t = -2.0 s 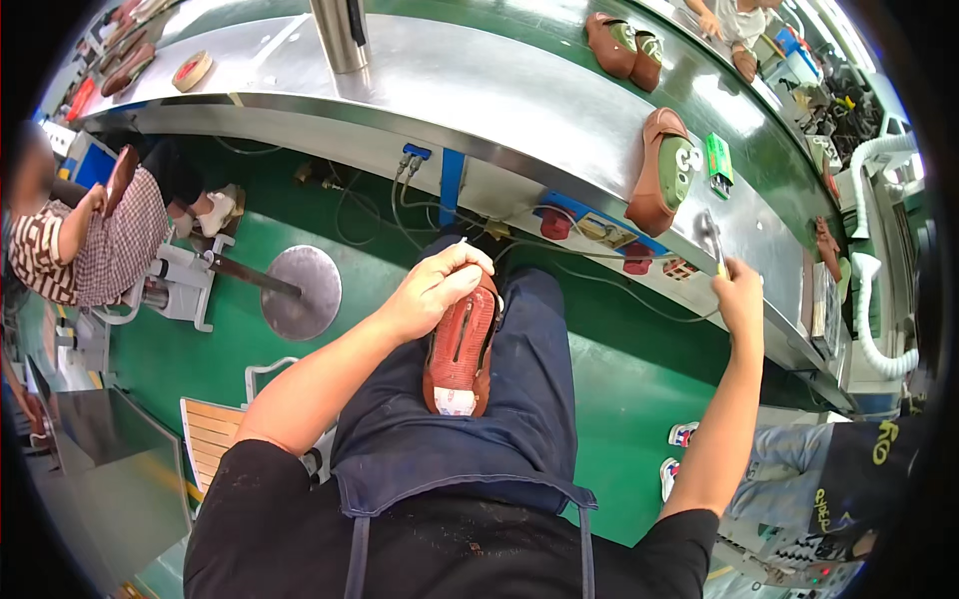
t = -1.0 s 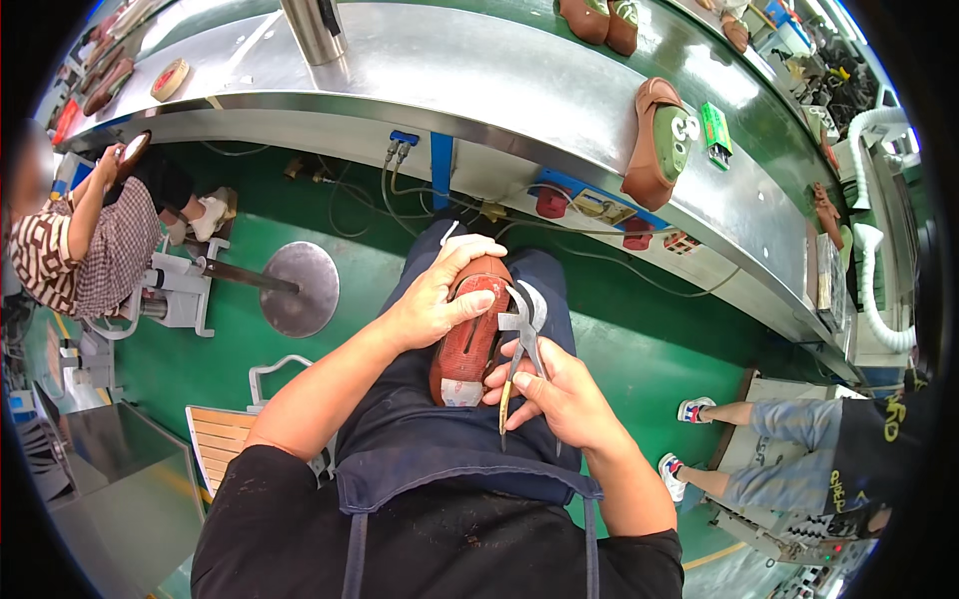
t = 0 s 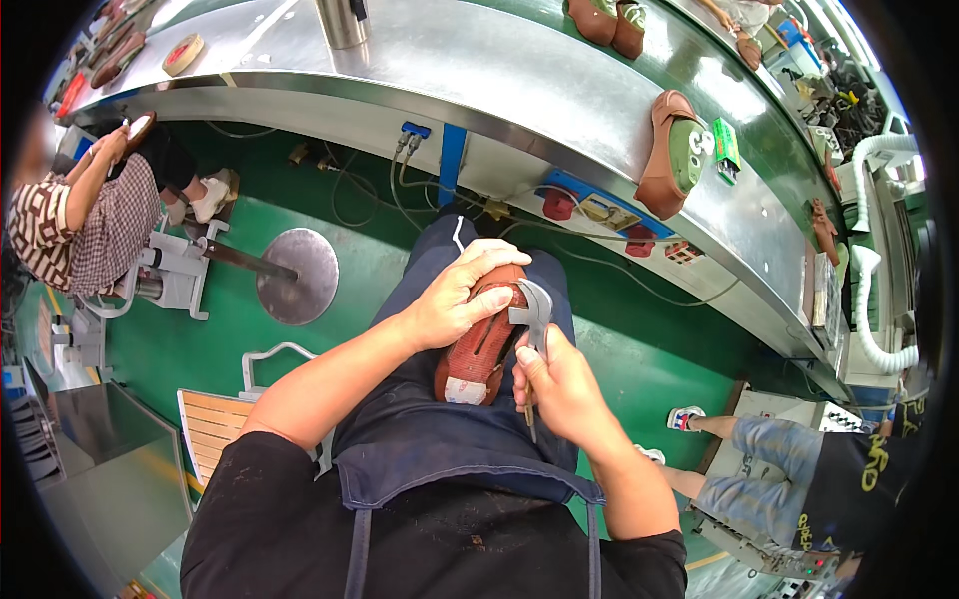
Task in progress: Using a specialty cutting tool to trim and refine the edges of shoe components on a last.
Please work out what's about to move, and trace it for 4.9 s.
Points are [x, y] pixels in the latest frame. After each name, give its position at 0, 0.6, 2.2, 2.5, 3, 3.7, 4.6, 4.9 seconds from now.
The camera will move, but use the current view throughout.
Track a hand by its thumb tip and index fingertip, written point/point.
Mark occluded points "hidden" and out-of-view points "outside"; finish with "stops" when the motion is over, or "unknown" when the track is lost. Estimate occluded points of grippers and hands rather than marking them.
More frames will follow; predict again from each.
brown loafer on green last: [481, 335] [497, 407] [496, 341] [502, 412] [496, 391] [471, 328] [476, 332] [480, 333]
metal lasting pliers: [535, 329] [522, 474] [521, 381] [531, 478] [534, 464] [529, 344] [509, 279] [510, 277]
left hand: [510, 297]/[526, 259] [504, 458]/[524, 442] [504, 366]/[524, 321] [513, 459]/[530, 438] [507, 434]/[528, 402] [497, 270]/[509, 262] [506, 305]/[519, 255] [510, 303]/[521, 252]
right hand: [517, 351]/[516, 353] [499, 460]/[500, 435] [503, 401]/[520, 383] [503, 470]/[510, 444] [511, 457]/[514, 438] [522, 369]/[515, 360] [526, 314]/[525, 268] [520, 317]/[524, 269]

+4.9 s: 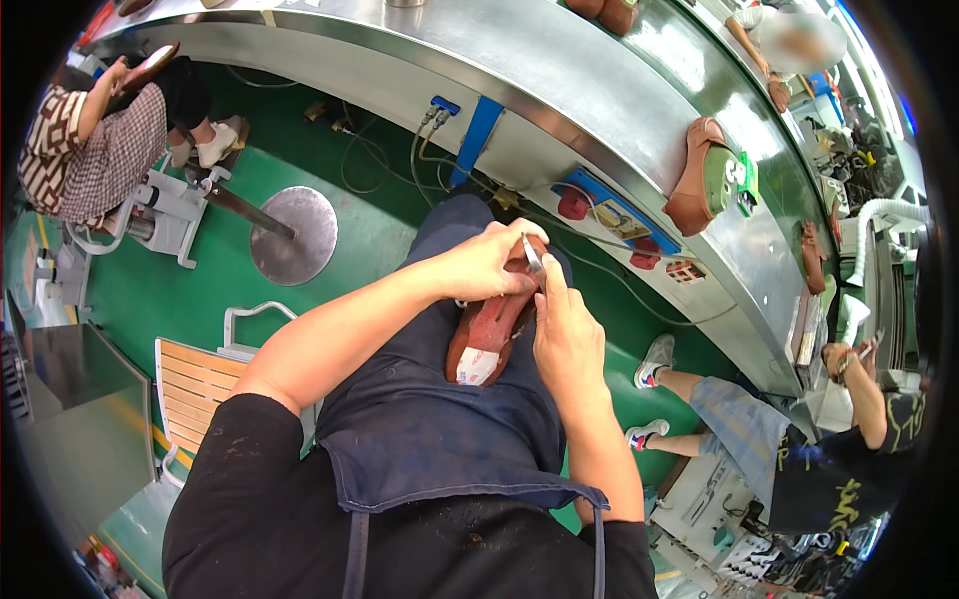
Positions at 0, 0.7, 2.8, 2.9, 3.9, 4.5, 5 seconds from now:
brown loafer on green last: [491, 317] [548, 322] [482, 315] [483, 315] [485, 319] [493, 322] [493, 323]
metal lasting pliers: [535, 265] [607, 318] [556, 312] [554, 312] [518, 313] [506, 316] [546, 274]
left hand: [527, 291]/[546, 243] [526, 350]/[521, 295] [470, 298]/[449, 303] [472, 300]/[449, 303] [479, 299]/[480, 271] [511, 262]/[524, 251] [512, 274]/[515, 245]
right hand: [537, 307]/[551, 259] [595, 310]/[596, 290] [537, 328]/[542, 316] [534, 330]/[538, 318] [510, 329]/[518, 340] [514, 352]/[526, 345] [570, 299]/[572, 290]

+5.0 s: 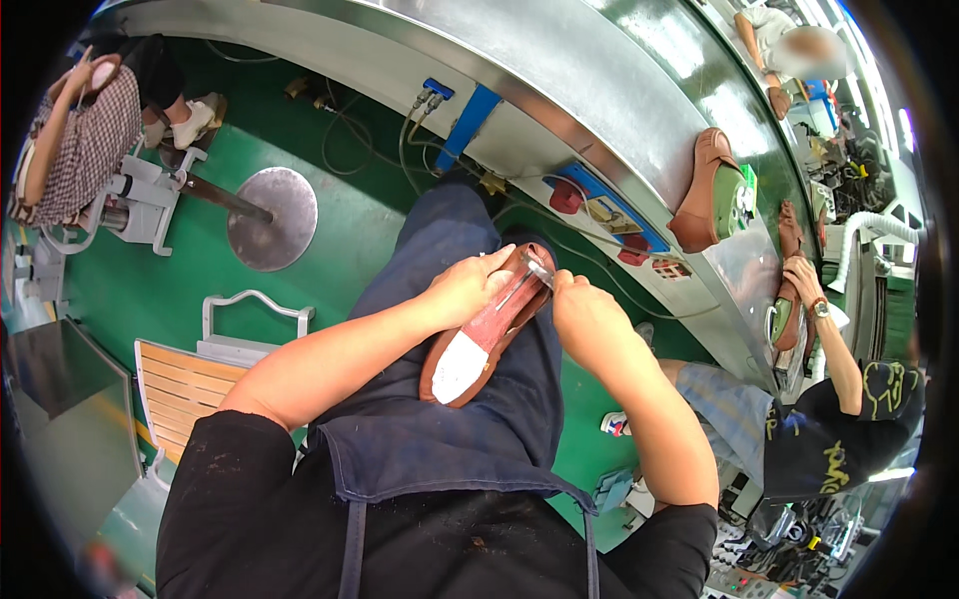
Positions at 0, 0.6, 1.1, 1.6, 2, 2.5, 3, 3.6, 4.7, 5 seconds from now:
metal lasting pliers: [544, 277] [539, 285] [526, 251] [527, 265] [500, 285] [522, 330] [499, 331] [494, 329] [496, 340] [497, 339]
left hand: [508, 274]/[510, 243] [497, 286]/[517, 251] [493, 297]/[514, 267] [486, 325]/[496, 289] [482, 341]/[481, 293] [473, 316]/[464, 296] [440, 297]/[457, 300] [459, 299]/[483, 321] stops
right hand: [567, 305]/[569, 295] [554, 315]/[561, 309] [557, 299]/[531, 235] [535, 302]/[530, 236] [522, 326]/[508, 266] [521, 354]/[518, 346] [540, 359]/[519, 331] [533, 352]/[517, 327] [519, 361]/[503, 330] [531, 360]/[510, 330]

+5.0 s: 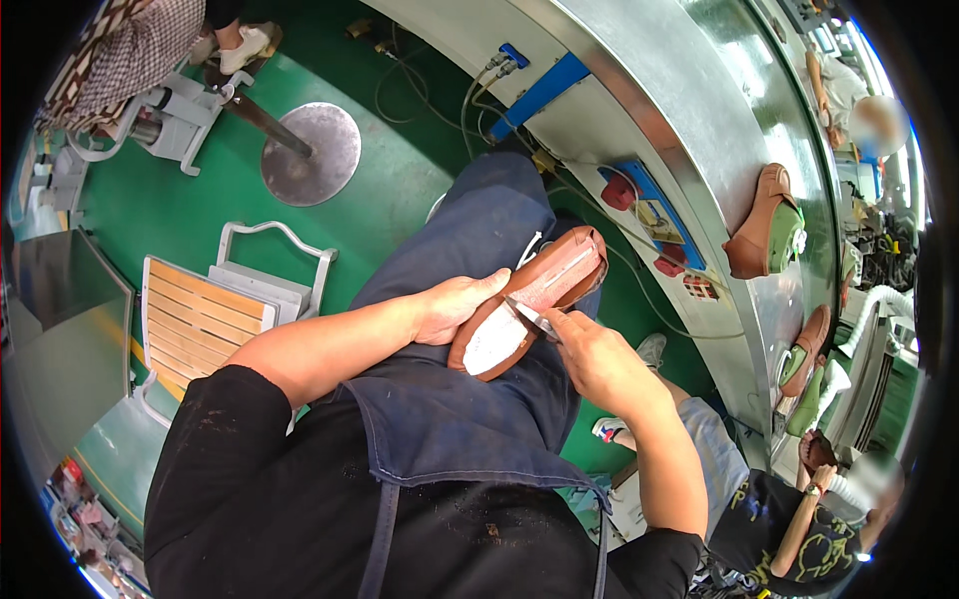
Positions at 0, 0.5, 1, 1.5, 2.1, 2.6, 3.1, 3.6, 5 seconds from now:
brown loafer on green last: [527, 301] [528, 302] [528, 303] [530, 302] [530, 306] [529, 308] [532, 306] [527, 303] [613, 286]
metal lasting pliers: [535, 319] [531, 326] [530, 332] [552, 343] [518, 280] [508, 292] [563, 283] [541, 269] [627, 325]
left hand: [506, 268]/[525, 302] [501, 265]/[531, 298] [510, 279]/[527, 297] [516, 292]/[520, 283] [518, 327]/[513, 311] [512, 337]/[509, 332] [515, 342]/[509, 330] [521, 320]/[518, 316] [616, 276]/[623, 257]
right hand: [565, 348]/[551, 313] [559, 349]/[543, 314] [550, 357]/[540, 322] [572, 372]/[556, 352] [555, 328]/[522, 270] [548, 346]/[512, 285] [571, 319]/[566, 259] [563, 327]/[553, 263] [615, 336]/[617, 322]

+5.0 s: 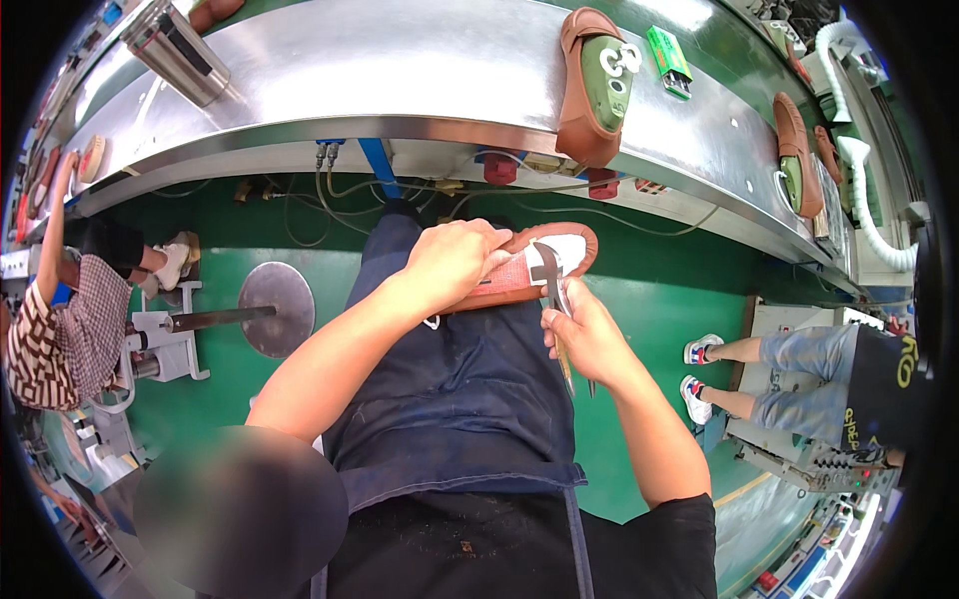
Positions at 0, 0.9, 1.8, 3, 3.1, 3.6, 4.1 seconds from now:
brown loafer on green last: [512, 270] [510, 272] [503, 283] [505, 282] [505, 282] [504, 291] [503, 280]
metal lasting pliers: [554, 294] [538, 299] [534, 302] [483, 304] [487, 306] [525, 313] [539, 318]
left hand: [506, 260]/[506, 236] [501, 257]/[494, 248] [484, 315]/[489, 251] [461, 314]/[462, 258] [461, 316]/[460, 259] [472, 310]/[486, 262] [485, 305]/[490, 262]
right hand: [547, 314]/[544, 297] [533, 313]/[523, 303] [531, 325]/[524, 314] [485, 329]/[480, 319] [489, 330]/[478, 318] [525, 336]/[532, 333] [546, 342]/[547, 329]

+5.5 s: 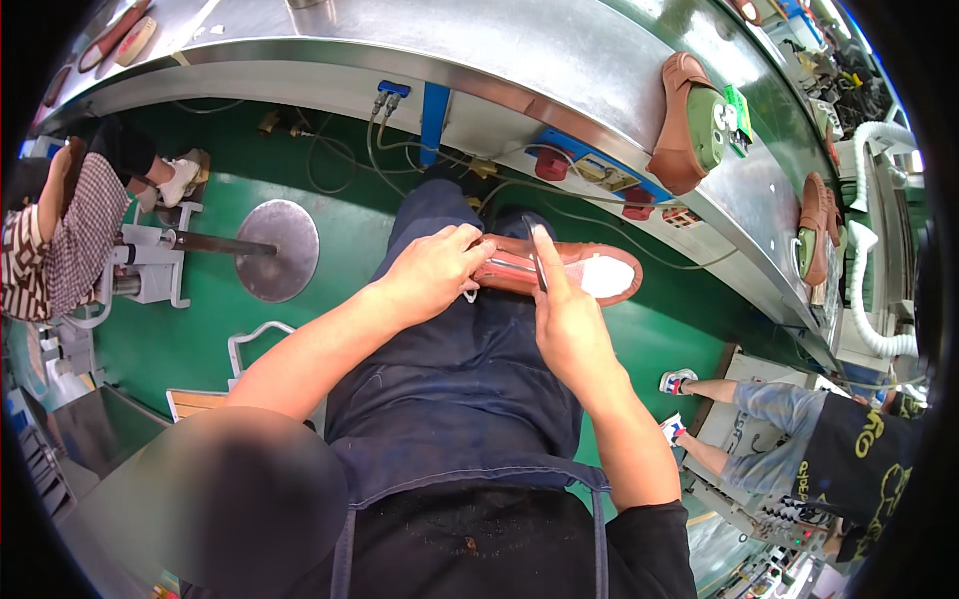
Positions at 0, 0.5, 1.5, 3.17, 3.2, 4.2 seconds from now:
brown loafer on green last: [551, 271] [552, 269] [557, 272] [576, 236] [571, 228] [548, 39]
metal lasting pliers: [536, 259] [510, 258] [585, 302] [727, 177] [723, 169] [741, 184]
brown loafer on green last: [689, 124] [689, 124] [689, 124] [689, 124] [689, 124] [615, 70]
left hand: [469, 288]/[491, 244] [471, 283]/[486, 249] [544, 306]/[568, 241] [533, 297]/[539, 235] [547, 295]/[542, 236] [548, 125]/[522, 37]
right hand: [547, 299]/[544, 230] [517, 297]/[515, 233] [583, 331]/[583, 313] [721, 212]/[736, 190] [719, 204]/[734, 182] [572, 116]/[643, 88]

